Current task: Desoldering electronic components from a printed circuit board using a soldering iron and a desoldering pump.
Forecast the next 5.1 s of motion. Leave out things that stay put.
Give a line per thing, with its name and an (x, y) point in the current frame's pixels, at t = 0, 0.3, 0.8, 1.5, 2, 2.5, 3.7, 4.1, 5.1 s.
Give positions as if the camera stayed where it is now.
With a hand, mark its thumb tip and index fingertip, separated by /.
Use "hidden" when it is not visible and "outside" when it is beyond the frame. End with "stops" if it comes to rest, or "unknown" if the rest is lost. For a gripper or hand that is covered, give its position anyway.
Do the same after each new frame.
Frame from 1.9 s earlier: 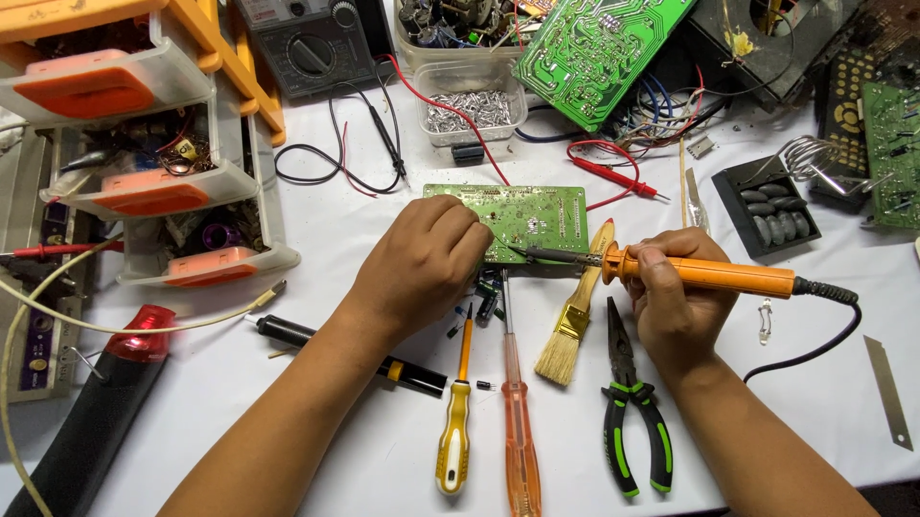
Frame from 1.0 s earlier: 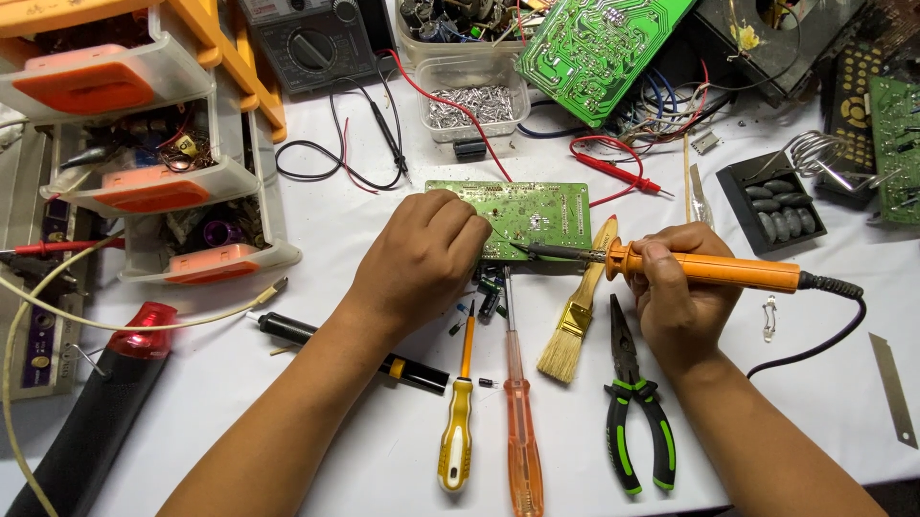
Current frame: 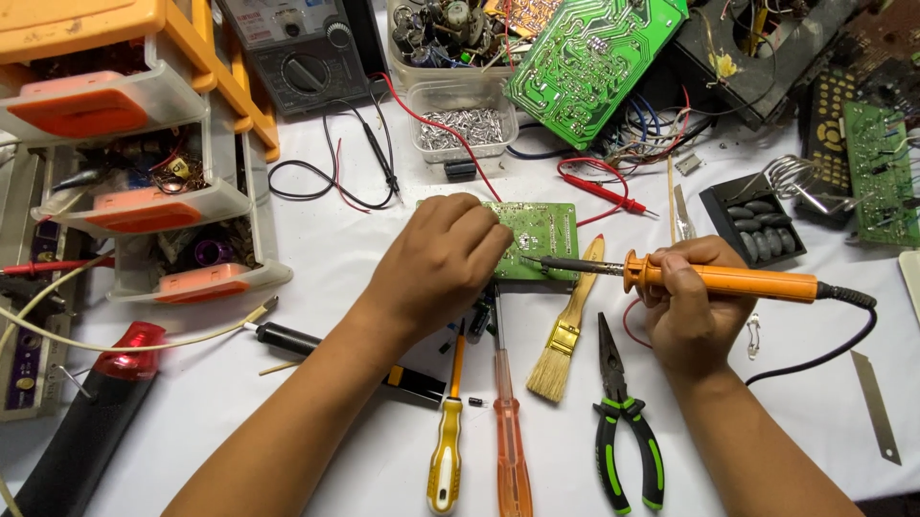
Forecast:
orange soldering iron: (693, 277) (688, 276) (681, 277) (680, 277) (677, 286) (675, 290) stops
left hand: (486, 228)/(488, 247) (478, 232)/(475, 257) (478, 245)/(472, 260) (485, 248)/(475, 258) (485, 245)/(473, 258) (486, 246)/(473, 257) (487, 243)/(477, 259) (490, 247)/(477, 260) (455, 208)/(456, 211)
right hand: (673, 259)/(663, 269) (668, 257)/(660, 269) (658, 260)/(649, 269) (659, 258)/(651, 270) (656, 267)/(644, 275) stops

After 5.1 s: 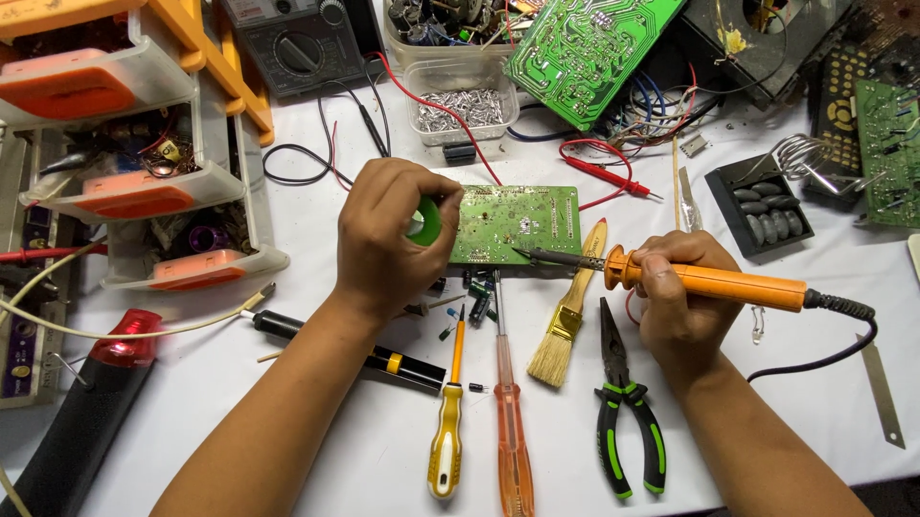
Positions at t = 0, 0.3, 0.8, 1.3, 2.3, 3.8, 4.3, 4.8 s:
orange soldering iron: (676, 279) (680, 275) (719, 247) (720, 245) (753, 221) (705, 216) (741, 133) (687, 185)
green solder wire spool: (423, 221) (420, 220) (326, 164) (323, 264) (319, 250) stops
black and yellow desoldering pump: (368, 356) (368, 356) (368, 356) (368, 356) (368, 356) (363, 83) (335, 111) (351, 114)
left hand: (455, 190)/(455, 193) (452, 187)/(452, 191) (318, 124)/(317, 129) (340, 249)/(330, 250) (371, 333)/(368, 302) (348, 87)/(362, 43) (322, 122)/(322, 77) (339, 123)/(349, 84)
right hand: (660, 256)/(647, 261) (662, 253)/(653, 260) (707, 231)/(694, 239) (710, 225)/(701, 234) (739, 203)/(723, 208) (695, 191)/(671, 198) (728, 108)/(705, 121) (677, 163)/(656, 179)

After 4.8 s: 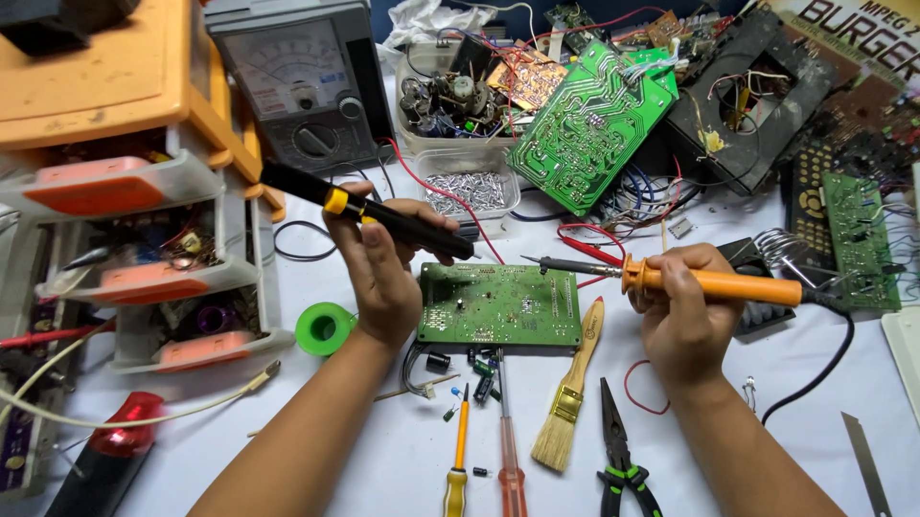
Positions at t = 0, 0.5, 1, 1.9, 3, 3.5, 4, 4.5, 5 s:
orange soldering iron: (683, 281) (663, 300) (626, 292) (621, 297) (625, 295) (624, 303) (626, 297) stops
left hand: (362, 229)/(371, 189) (366, 236)/(383, 198) (367, 238)/(383, 200) (373, 238)/(392, 201) (373, 237)/(393, 199) (383, 233)/(402, 200) stops
right hand: (674, 261)/(653, 272) (653, 281)/(637, 287) (616, 273)/(602, 281) (611, 273)/(598, 282) (615, 276)/(604, 284) (609, 285)/(602, 291) (618, 276)/(606, 283) stops

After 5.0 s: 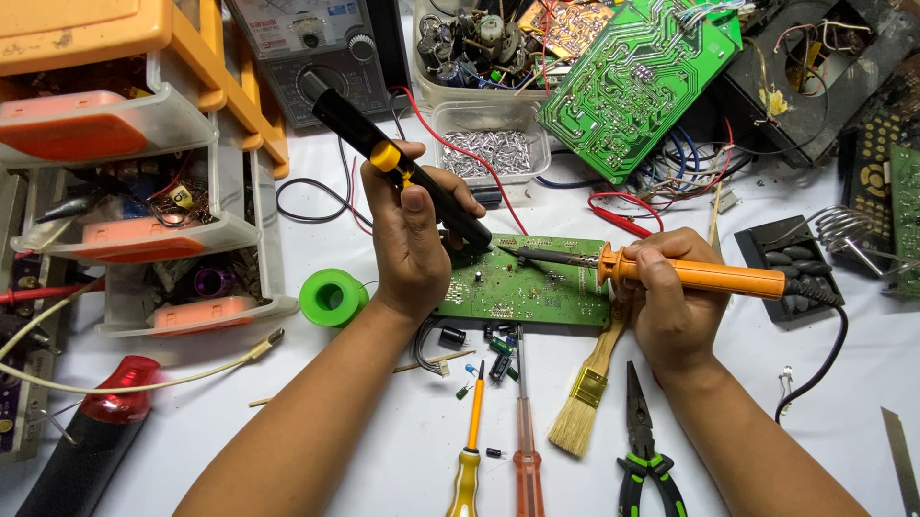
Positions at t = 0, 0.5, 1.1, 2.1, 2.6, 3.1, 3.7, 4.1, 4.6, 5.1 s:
orange soldering iron: (663, 271) (663, 273) (664, 272) (663, 273) (663, 272) (698, 268) (699, 272) (702, 274) (697, 272) (676, 275)
black and yellow desoldering pump: (402, 169) (402, 171) (401, 170) (403, 172) (414, 173) (396, 157) outside outside (444, 56) (379, 182)
left hand: (402, 190)/(420, 156) (402, 191)/(420, 157) (401, 193)/(419, 156) (405, 198)/(422, 162) (421, 199)/(435, 161) (400, 173)/(386, 115) outside outside (469, 65)/(475, 25) (369, 199)/(397, 152)
right hand: (655, 248)/(637, 257) (658, 248)/(641, 259) (657, 247)/(640, 258) (658, 247)/(640, 257) (655, 252)/(640, 260) (687, 248)/(667, 261) (688, 253)/(671, 265) (690, 254)/(671, 270) (685, 253)/(668, 266) (664, 253)/(640, 263)

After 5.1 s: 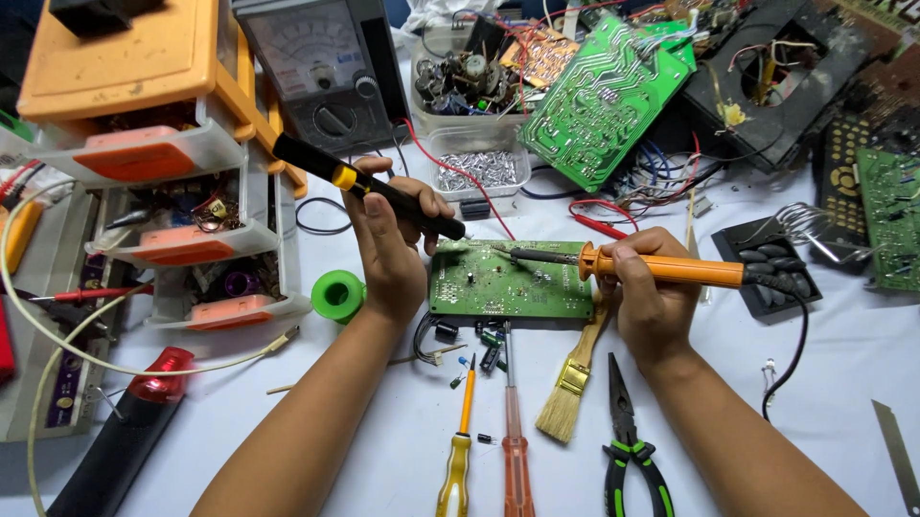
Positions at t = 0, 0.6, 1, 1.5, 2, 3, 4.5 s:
orange soldering iron: (638, 266) (633, 270) (630, 271) (633, 271) (634, 270) (633, 270) (659, 270)
black and yellow desoldering pump: (371, 188) (368, 194) (370, 194) (374, 195) (386, 191) (406, 192) (401, 46)
left hand: (362, 201)/(386, 164) (364, 213)/(387, 181) (366, 214)/(392, 182) (370, 216)/(396, 182) (386, 211)/(409, 180) (404, 207)/(427, 186) (383, 25)/(412, 52)
right hand: (625, 246)/(607, 257) (625, 249)/(613, 258) (620, 253)/(607, 262) (623, 252)/(612, 260) (623, 253)/(610, 262) (618, 254)/(607, 264) (647, 255)/(637, 267)

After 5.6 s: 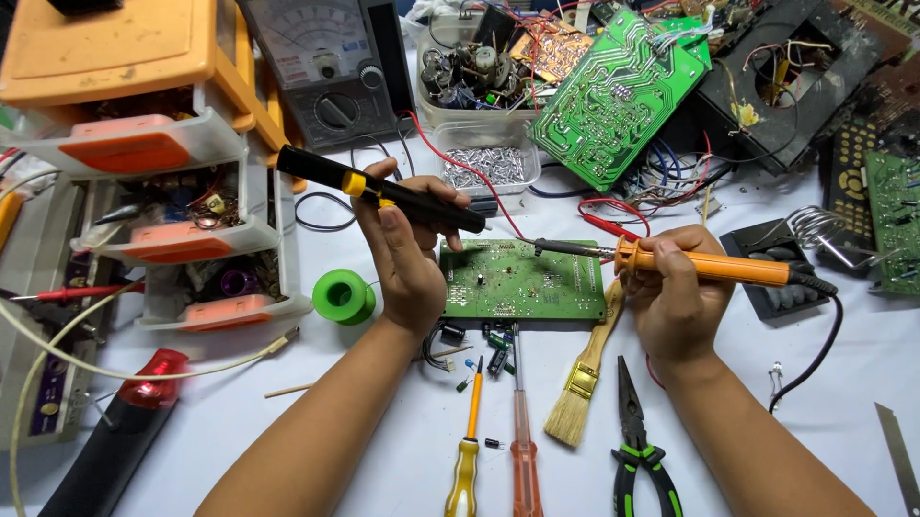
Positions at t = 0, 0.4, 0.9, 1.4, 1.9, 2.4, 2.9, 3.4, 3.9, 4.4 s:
orange soldering iron: (677, 263) (695, 260) (702, 266) (696, 271) (708, 260) (693, 266) (686, 270) (686, 275) (675, 278) (670, 281)
black and yellow desoldering pump: (382, 191) (382, 187) (388, 194) (422, 198) (399, 194) (356, 199) (355, 197) (413, 185) (427, 187) (423, 193)
left hand: (377, 214)/(388, 165) (379, 214)/(380, 154) (383, 218)/(410, 176) (423, 221)/(446, 191) (388, 214)/(418, 182) (348, 222)/(379, 188) (350, 217)/(378, 185) (414, 203)/(429, 171) (439, 209)/(451, 181) (433, 211)/(444, 182)
right hand: (664, 244)/(643, 253) (684, 244)/(664, 251) (688, 249)/(671, 258) (680, 251)/(663, 263) (701, 237)/(687, 244) (696, 242)/(673, 241) (689, 244)/(669, 249) (674, 254)/(657, 268) (662, 256)/(648, 271) (663, 256)/(644, 271)

